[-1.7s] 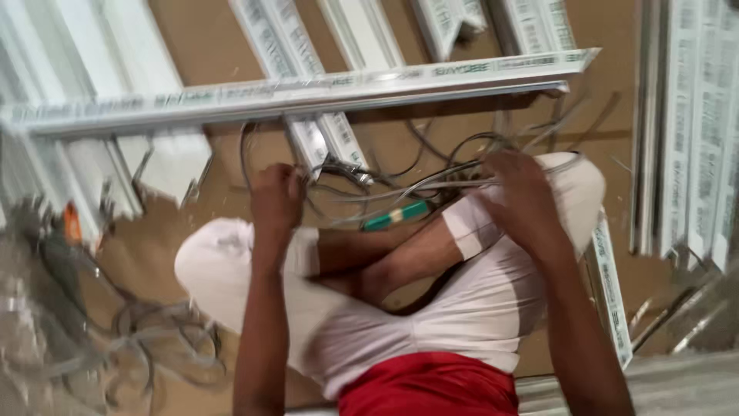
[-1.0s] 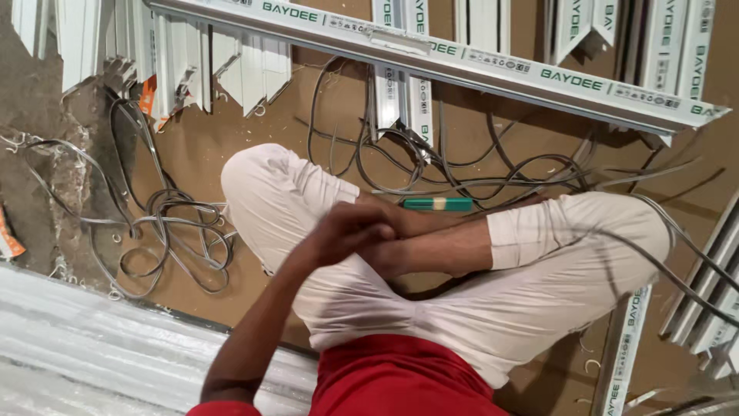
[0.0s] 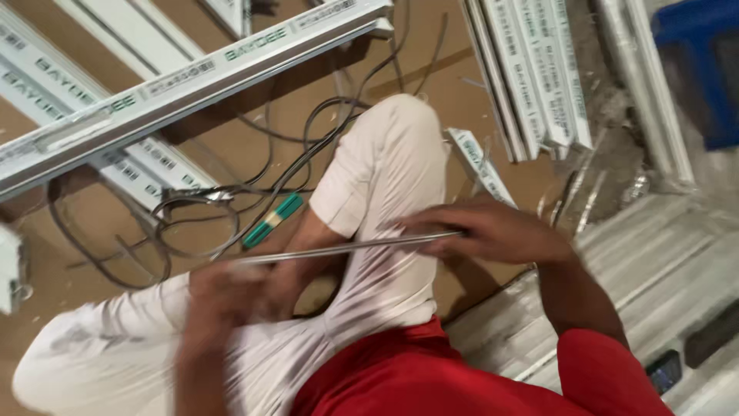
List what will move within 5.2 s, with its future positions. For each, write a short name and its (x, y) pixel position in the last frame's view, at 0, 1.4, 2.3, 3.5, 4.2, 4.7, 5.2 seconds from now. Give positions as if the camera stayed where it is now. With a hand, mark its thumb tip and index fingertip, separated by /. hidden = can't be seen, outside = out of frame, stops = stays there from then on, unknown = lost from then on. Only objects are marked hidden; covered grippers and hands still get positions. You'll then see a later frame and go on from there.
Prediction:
long white BAYDEE window profile: (156, 106) (184, 91) (197, 79) (223, 107) (277, 127) (283, 125) (286, 129)
grey weatherseal strip: (341, 248) (399, 100) (380, 220) (384, 253) (297, 285) (303, 279) (287, 292)
left hand: (245, 276)/(261, 270) (218, 175)/(243, 163) (160, 153)/(193, 125) (232, 201)/(262, 187) (213, 239)/(259, 203) stops
right hand: (440, 248)/(412, 223) (317, 48)/(325, 36) (280, 221)/(286, 206) (317, 244)/(311, 237) (284, 246)/(286, 237) (300, 243)/(302, 234) (287, 243)/(291, 240)

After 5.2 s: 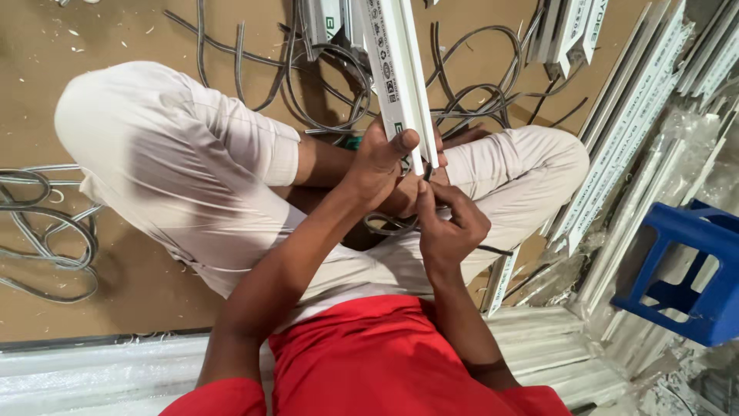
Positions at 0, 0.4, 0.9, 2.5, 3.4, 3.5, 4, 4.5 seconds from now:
long white BAYDEE window profile: (393, 58) (395, 57) (396, 56) (360, 24) outside outside outside outside
grey weatherseal strip: (387, 225) (389, 226) (393, 225) (412, 193) (390, 146) (391, 138) (380, 86) (371, 93)
left hand: (407, 139)/(429, 127) (408, 136)/(430, 126) (406, 137)/(431, 127) (360, 92)/(393, 108) (359, 85)/(388, 99) (358, 85)/(386, 98) (357, 75)/(380, 88) (341, 71)/(373, 94)
right hand: (424, 183)/(429, 183) (427, 182)/(434, 181) (428, 184)/(435, 183) outside outside outside outside outside

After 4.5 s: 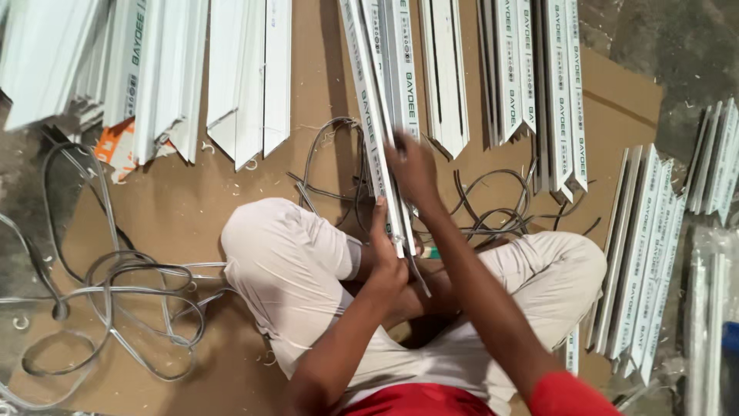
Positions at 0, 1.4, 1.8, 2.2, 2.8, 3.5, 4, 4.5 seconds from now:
long white BAYDEE window profile: (368, 87) (367, 149) (369, 119) (364, 70) (385, 73) (396, 78) (384, 89) (383, 89)
grey weatherseal strip: hidden hidden hidden hidden hidden (445, 207) (445, 207) (458, 194)
left hand: (378, 201)/(401, 214) (366, 195)/(383, 191) (373, 192)/(388, 193) (371, 195)/(383, 194) (386, 206)/(393, 198) (413, 216)/(421, 210) (407, 217)/(407, 203) (407, 220)/(403, 199)
right hand: (381, 140)/(389, 126) (382, 173)/(390, 191) (386, 178)/(397, 198) (391, 199)/(400, 212) (402, 200)/(404, 218) (448, 217)/(459, 211) (447, 215)/(449, 216) (458, 198)/(457, 196)

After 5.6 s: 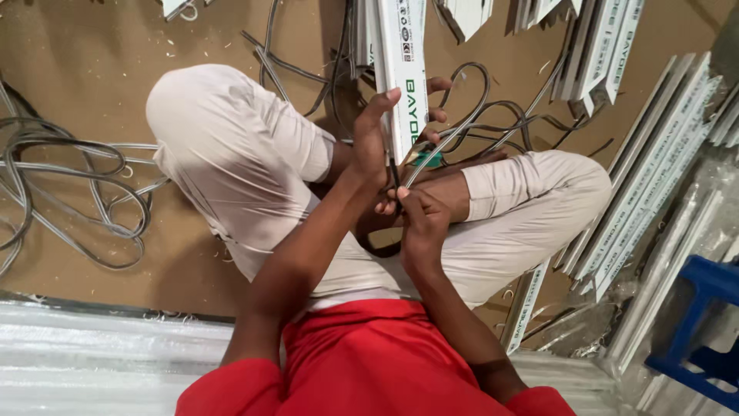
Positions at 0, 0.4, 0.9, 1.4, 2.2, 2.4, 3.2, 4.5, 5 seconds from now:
long white BAYDEE window profile: (401, 52) (404, 19) outside outside outside outside outside outside outside
grey weatherseal strip: (445, 139) (467, 113) (478, 131) (488, 143) (488, 140) (494, 136) (488, 127) (477, 132) (491, 132)
left hand: (393, 90)/(431, 69) (396, 76)/(433, 59) (399, 85)/(441, 76) (407, 98)/(428, 82) (405, 103)/(428, 84) (407, 103)/(429, 85) (406, 93)/(431, 83) (416, 65)/(470, 84) (416, 75)/(462, 86)
right hand: (402, 189)/(389, 198) (404, 181)/(391, 195) (400, 181)/(390, 191) (395, 179)/(383, 182) (395, 171)/(387, 188) (397, 170)/(389, 185) (396, 160)/(402, 159) (393, 152)/(383, 161) (399, 157)/(391, 163)

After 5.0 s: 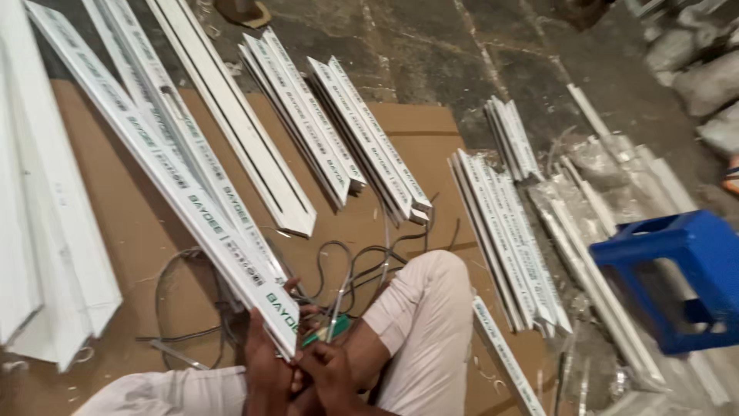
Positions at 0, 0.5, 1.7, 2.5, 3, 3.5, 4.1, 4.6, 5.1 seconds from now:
long white BAYDEE window profile: (179, 191) (193, 264) (234, 282) (245, 276) (252, 264) (236, 260) (231, 225) (223, 233) (207, 217)
grey weatherseal strip: (344, 287) (317, 277) (318, 282) (302, 381) (287, 321) (298, 382) (310, 337) (253, 294) (305, 335)
left hand: (248, 308)/(290, 285) (229, 323)/(268, 287) (242, 315)/(282, 283) (262, 307)/(281, 293) (272, 307)/(304, 289) (262, 316)/(296, 291) (290, 302)/(304, 286) (310, 321)/(300, 297) (288, 310)/(311, 296)
right hand: (298, 355)/(297, 365) (307, 353)/(303, 364) (311, 346)/(307, 362) (309, 371)/(313, 355) (290, 354)/(288, 322) (254, 329)/(249, 292) (189, 281)/(212, 246) (261, 356)/(269, 308) (177, 264)/(204, 238)

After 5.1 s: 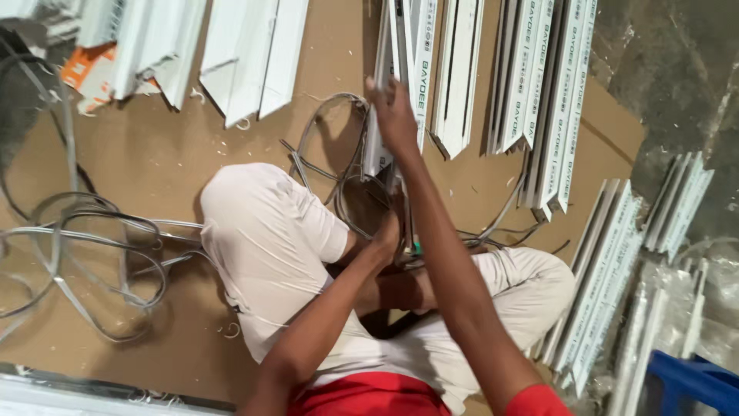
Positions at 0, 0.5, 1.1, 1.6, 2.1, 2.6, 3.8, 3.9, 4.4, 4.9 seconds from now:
long white BAYDEE window profile: (402, 64) (407, 115) (403, 117) (423, 141) (424, 143) (422, 148) (419, 107) (420, 99) (422, 102) (412, 127)
grey weatherseal strip: (408, 231) (417, 217) (414, 225) (421, 252) (425, 253) (427, 235) (421, 219) (420, 117) (421, 106) (414, 136)
left hand: (396, 198)/(416, 202) (395, 185)/(425, 185) (391, 175)/(422, 177) (411, 169)/(450, 177) (401, 168)/(441, 182) (399, 174)/(441, 188) (405, 185)/(429, 180) (420, 192)/(428, 176) (419, 202)/(430, 211) (398, 173)/(430, 186)
right hand: (372, 88)/(393, 83) (447, 193)/(424, 170) (408, 144)/(408, 123) (455, 238)/(432, 228) (418, 280)/(422, 274) (407, 270)/(419, 257) (394, 140)/(405, 112) (388, 180)/(411, 147) (396, 156)/(419, 127) (442, 171)/(435, 161)

